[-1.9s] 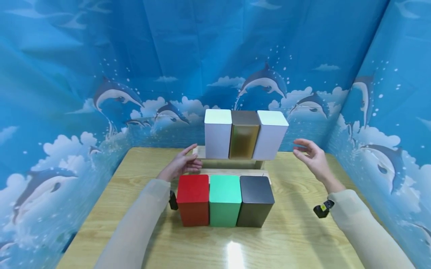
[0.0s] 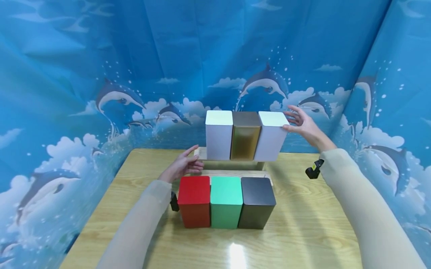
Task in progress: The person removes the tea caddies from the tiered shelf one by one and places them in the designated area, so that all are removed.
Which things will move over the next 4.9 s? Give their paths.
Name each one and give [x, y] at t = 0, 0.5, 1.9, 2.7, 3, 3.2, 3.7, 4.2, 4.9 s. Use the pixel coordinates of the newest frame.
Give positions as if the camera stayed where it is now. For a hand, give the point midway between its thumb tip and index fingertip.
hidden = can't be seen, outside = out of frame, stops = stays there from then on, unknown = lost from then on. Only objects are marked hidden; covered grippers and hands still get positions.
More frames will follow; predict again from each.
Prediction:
white tea caddy: [271, 135] [271, 135] [273, 136] [278, 139] [280, 142] [282, 143] [287, 148] [292, 153] [298, 163]
right hand: [285, 115] [279, 114] [274, 122] [281, 127] [284, 129] [286, 131] [292, 138] [296, 146] [302, 158]

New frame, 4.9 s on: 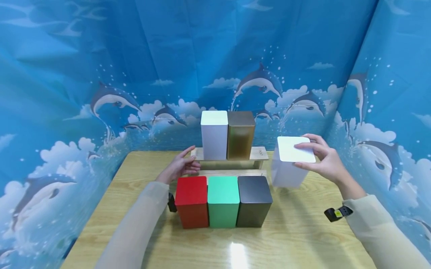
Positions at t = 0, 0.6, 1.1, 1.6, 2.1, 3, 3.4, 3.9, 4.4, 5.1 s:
white tea caddy: [292, 161] [293, 173] [293, 182] [293, 189] [289, 195] [283, 200] stops
right hand: [297, 156] [297, 170] [295, 180] [295, 188] [291, 195] [288, 197] [291, 196] [295, 192] [297, 184] [289, 169]

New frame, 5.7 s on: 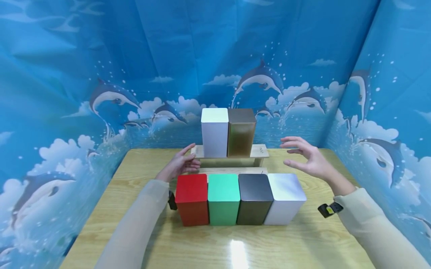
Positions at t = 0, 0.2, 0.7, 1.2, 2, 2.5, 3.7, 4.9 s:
gold tea caddy: [242, 132] [242, 132] [242, 132] [242, 132] [242, 132] [242, 133] [242, 134] [251, 135]
right hand: [283, 155] [282, 151] [275, 140] [267, 129] [254, 118] [249, 117] [246, 119] [254, 124]

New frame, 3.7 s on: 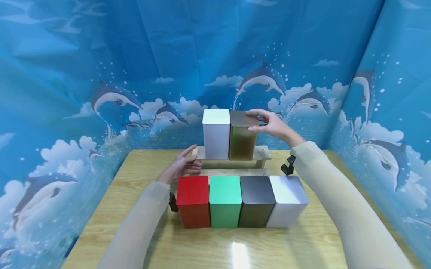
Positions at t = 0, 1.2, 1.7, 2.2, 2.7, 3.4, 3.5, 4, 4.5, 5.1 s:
gold tea caddy: [244, 135] [253, 136] [268, 137] [282, 143] [291, 148] [305, 158] [307, 160] [317, 169] [325, 180] [324, 193]
right hand: [247, 120] [256, 126] [272, 125] [287, 133] [298, 141] [315, 151] [317, 153] [326, 162] [334, 174] [335, 187]

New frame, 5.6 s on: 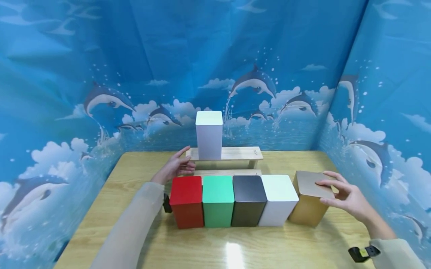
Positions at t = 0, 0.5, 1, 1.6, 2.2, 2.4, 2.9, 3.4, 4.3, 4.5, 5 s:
right hand: [321, 192] [318, 194] [315, 194] [317, 187] [316, 177] [314, 174] [307, 167] [298, 160] [280, 150] [277, 148] [268, 144]

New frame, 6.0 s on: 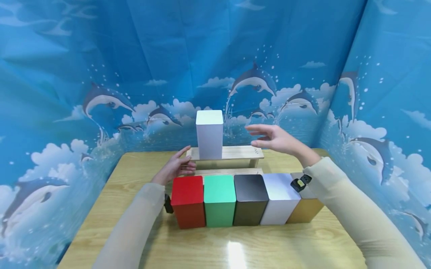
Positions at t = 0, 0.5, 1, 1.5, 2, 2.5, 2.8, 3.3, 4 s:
right hand: [248, 135] [240, 129] [232, 124] [223, 120] [214, 119] [210, 121] [208, 121] [209, 121] [213, 123]

